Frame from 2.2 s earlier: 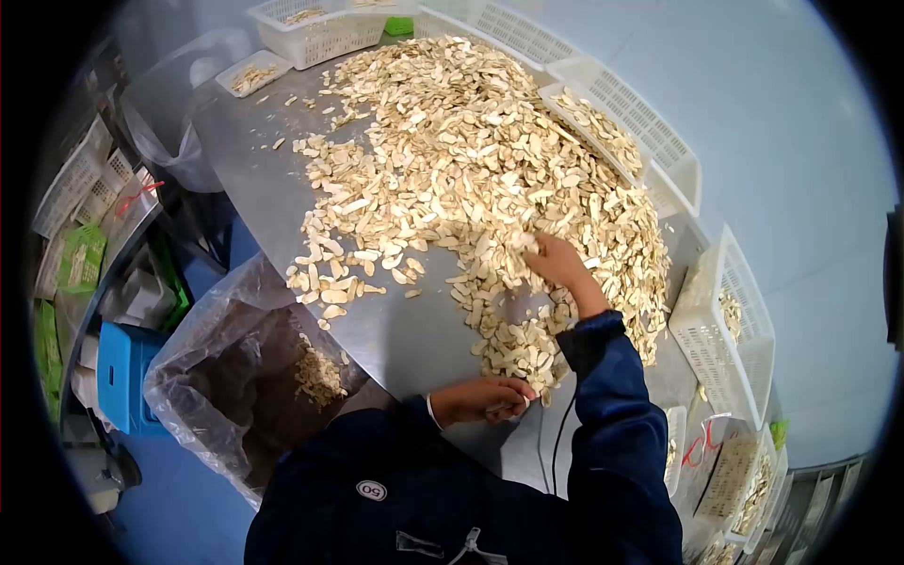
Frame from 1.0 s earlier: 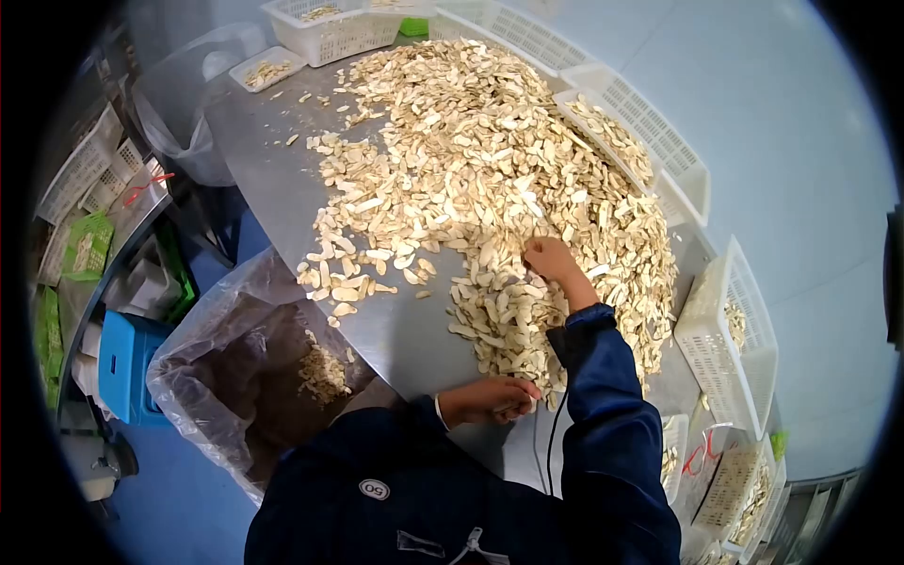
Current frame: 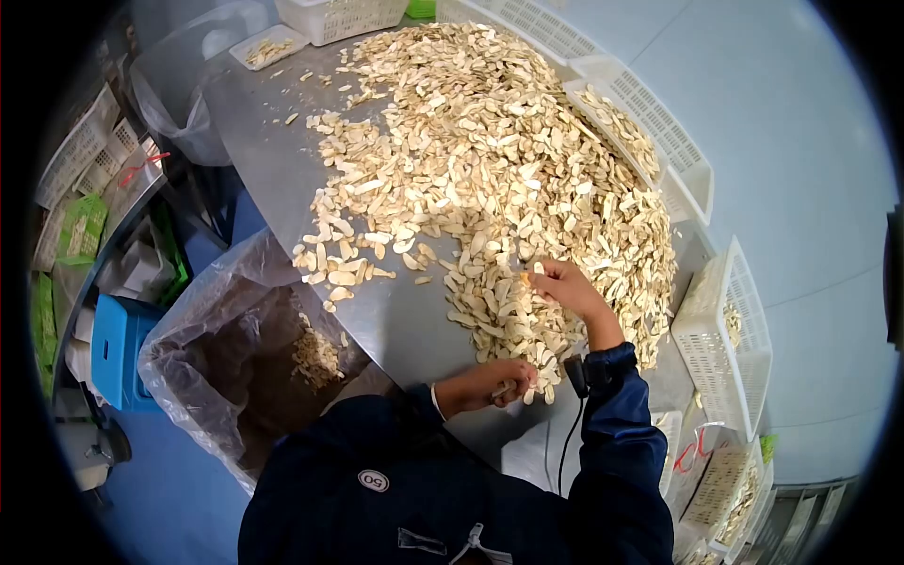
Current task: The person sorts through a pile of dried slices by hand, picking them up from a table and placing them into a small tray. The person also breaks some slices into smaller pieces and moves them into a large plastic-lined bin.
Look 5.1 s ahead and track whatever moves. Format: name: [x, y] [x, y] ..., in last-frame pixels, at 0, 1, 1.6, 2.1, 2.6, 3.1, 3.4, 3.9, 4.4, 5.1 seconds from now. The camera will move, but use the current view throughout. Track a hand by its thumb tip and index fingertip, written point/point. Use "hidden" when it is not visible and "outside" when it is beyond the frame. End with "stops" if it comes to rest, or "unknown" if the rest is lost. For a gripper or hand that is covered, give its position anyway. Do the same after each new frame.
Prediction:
handful of pale dried slices: [504, 388] [491, 415] [483, 440] [482, 434] [483, 433] [482, 431] stops
left hand: [525, 373]/[536, 379] [505, 414]/[523, 411] [506, 438]/[513, 447] [502, 426]/[513, 432] [504, 427]/[515, 432] [504, 424]/[517, 425] [503, 425]/[518, 426] [503, 418]/[517, 422] [503, 420]/[517, 421] [506, 412]/[512, 424]
right hand: [530, 277]/[532, 285] [517, 316]/[515, 281] [549, 380]/[551, 361] [563, 335]/[568, 314] [543, 408]/[546, 393] [577, 331]/[577, 324] [579, 337]/[578, 329] [555, 319]/[556, 315] [556, 321]/[557, 316] [573, 405]/[574, 404]

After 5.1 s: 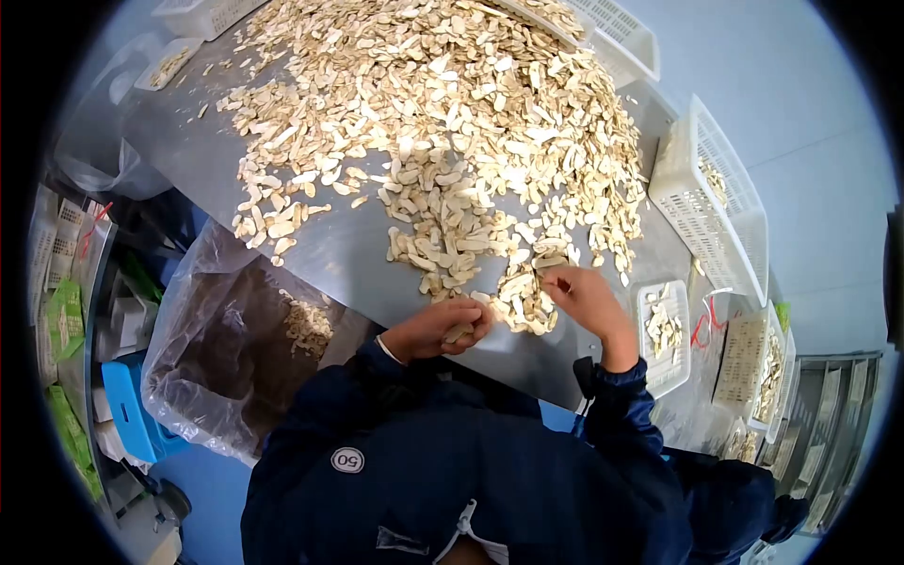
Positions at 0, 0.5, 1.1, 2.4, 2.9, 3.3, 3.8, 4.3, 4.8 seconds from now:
handful of pale dried slices: [458, 332] [461, 331] [463, 331] [470, 331] [470, 332] [487, 342] [481, 341] stops
pale dried slice: hidden hidden hidden hidden hidden [531, 327] [500, 320] [495, 320] hidden
left hand: [477, 311]/[488, 323] [478, 311]/[495, 315] [478, 311]/[495, 315] [482, 310]/[501, 311] [481, 310]/[498, 312] [508, 316]/[520, 328] [497, 323]/[509, 332] [492, 325]/[508, 328] [495, 310]/[512, 326]
right hand: [551, 287]/[553, 286] [572, 268]/[568, 256] [556, 266]/[555, 248] [629, 280]/[624, 276] [577, 297]/[585, 297] [548, 325]/[550, 317] [616, 301]/[614, 301] [611, 266]/[608, 261] [584, 276]/[579, 272]

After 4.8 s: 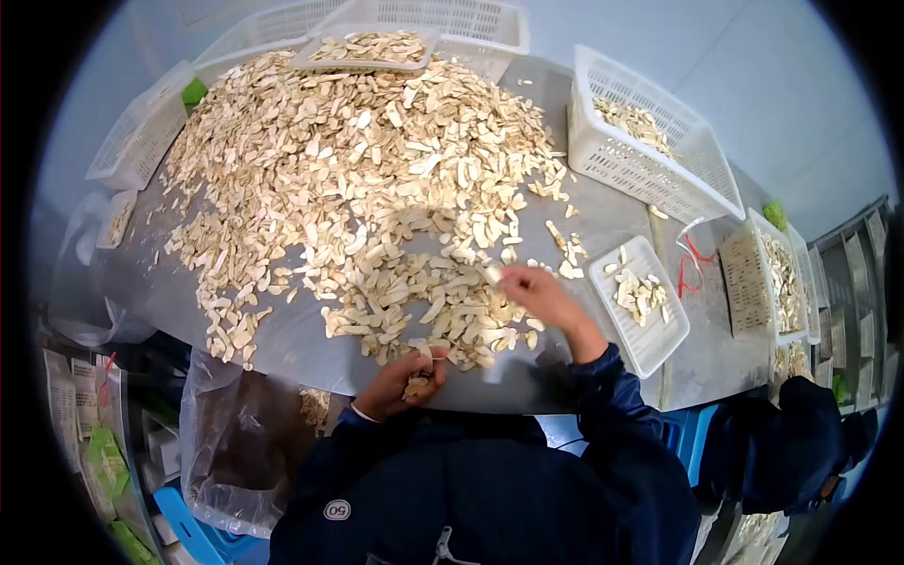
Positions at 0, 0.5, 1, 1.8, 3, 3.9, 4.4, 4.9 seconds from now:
handful of pale dried slices: [417, 386] [415, 379] [415, 379] [394, 385] stops
pale dried slice: [493, 275] [421, 360] hidden hidden hidden hidden hidden hidden
pale dried slice: hidden [573, 242] [521, 244] hidden hidden hidden hidden hidden
left hand: [421, 351]/[446, 359] [412, 340]/[436, 372] [414, 348]/[438, 363] [394, 352]/[414, 374] [403, 354]/[427, 353] stops
right hand: [502, 285]/[500, 282] [577, 243]/[575, 241] [527, 252]/[522, 246] [392, 264]/[383, 251] [417, 226]/[425, 231] [426, 247]/[420, 239] [436, 243]/[442, 235] [400, 222]/[402, 229]

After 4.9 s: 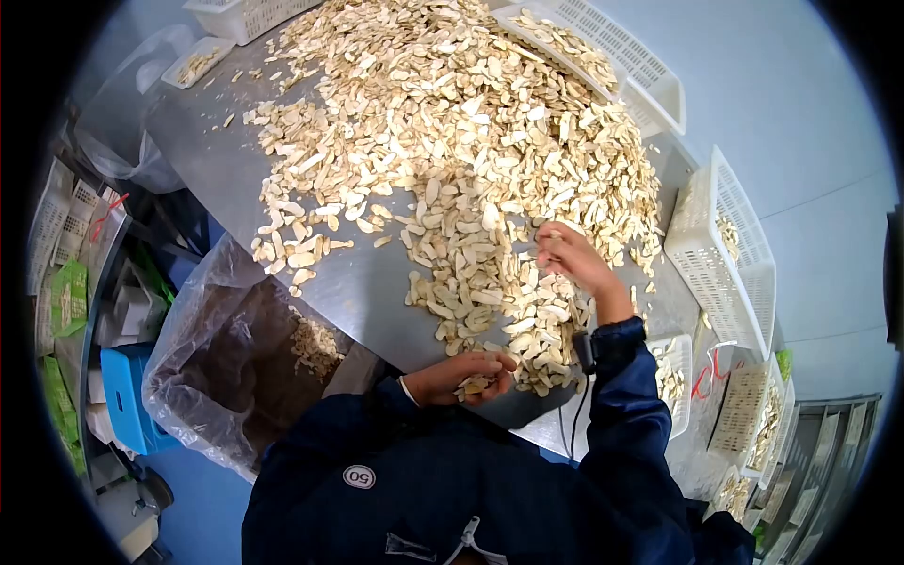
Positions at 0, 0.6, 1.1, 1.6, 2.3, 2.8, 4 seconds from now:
right hand: [543, 235]/[538, 241] [524, 212]/[519, 214] [514, 251]/[514, 244] [462, 242]/[457, 231] [489, 268]/[486, 252] [533, 317]/[532, 307] [521, 348]/[515, 333]

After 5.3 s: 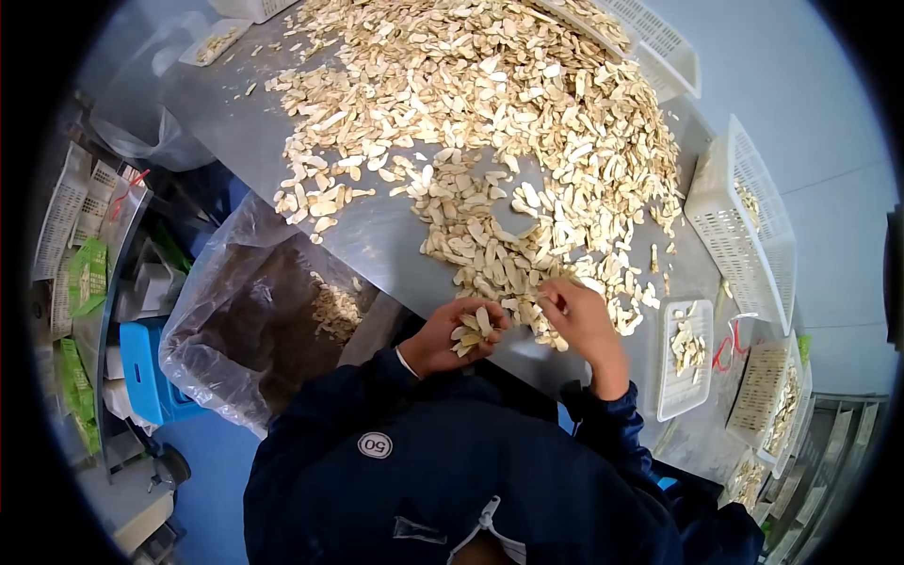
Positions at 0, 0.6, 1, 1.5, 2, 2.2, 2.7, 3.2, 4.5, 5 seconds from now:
handful of pale dried slices: [472, 332] [463, 326] [466, 310] [488, 42] hidden hidden hidden hidden hidden hidden
small bunch of dried slices: hidden hidden hidden hidden hidden hidden hidden hidden [568, 348] [529, 345]
left hand: [479, 300]/[496, 314] [464, 295]/[486, 303] [462, 279]/[483, 285] [466, 11]/[497, 18] outside outside [554, 272]/[561, 275] [534, 333]/[544, 338] [566, 337]/[567, 330] [538, 319]/[545, 335]
right hand: [547, 303]/[547, 292] [518, 258]/[520, 246] [559, 275]/[554, 267] [621, 275]/[613, 272] [637, 279]/[631, 276] [634, 277]/[626, 276] [636, 291]/[632, 285] [609, 308]/[614, 303] [573, 349]/[564, 354] [607, 335]/[615, 328]

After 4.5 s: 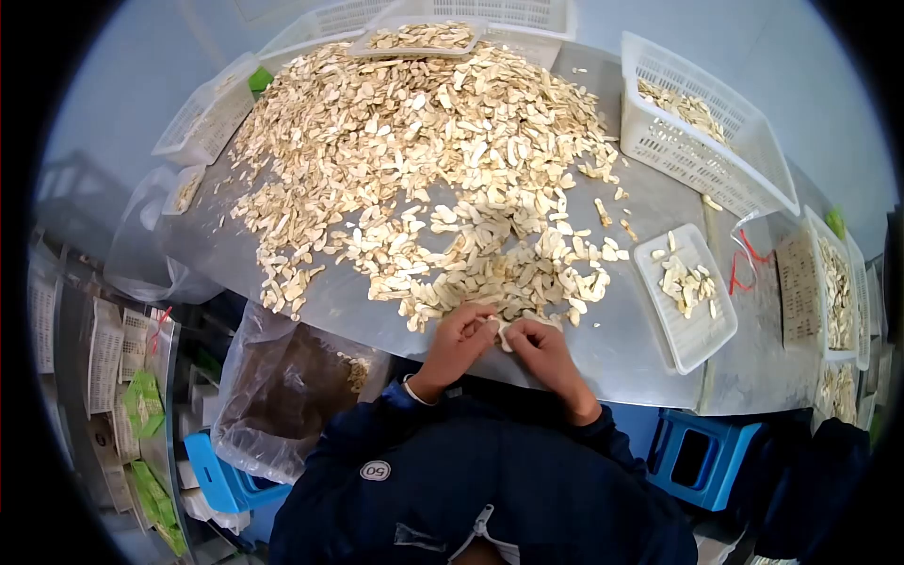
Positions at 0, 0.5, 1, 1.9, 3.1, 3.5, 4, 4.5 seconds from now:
small bunch of dried slices: [503, 333] [464, 343] [457, 341] [446, 338] hidden hidden hidden hidden
pale dried slice: hidden hidden hidden hidden hidden hidden [609, 252] [569, 252]
left hand: [491, 323]/[495, 317] [464, 317]/[477, 329] [484, 336]/[496, 345] [426, 297]/[473, 308] [469, 340]/[483, 318] [512, 342]/[523, 337] [532, 332]/[546, 334] [523, 306]/[541, 311]
right hand: [508, 332]/[506, 340] [558, 307]/[566, 297] [536, 288]/[541, 284] [458, 331]/[447, 317] [617, 237]/[607, 231] [594, 295]/[599, 291] [615, 258]/[616, 250] [577, 263]/[580, 264]

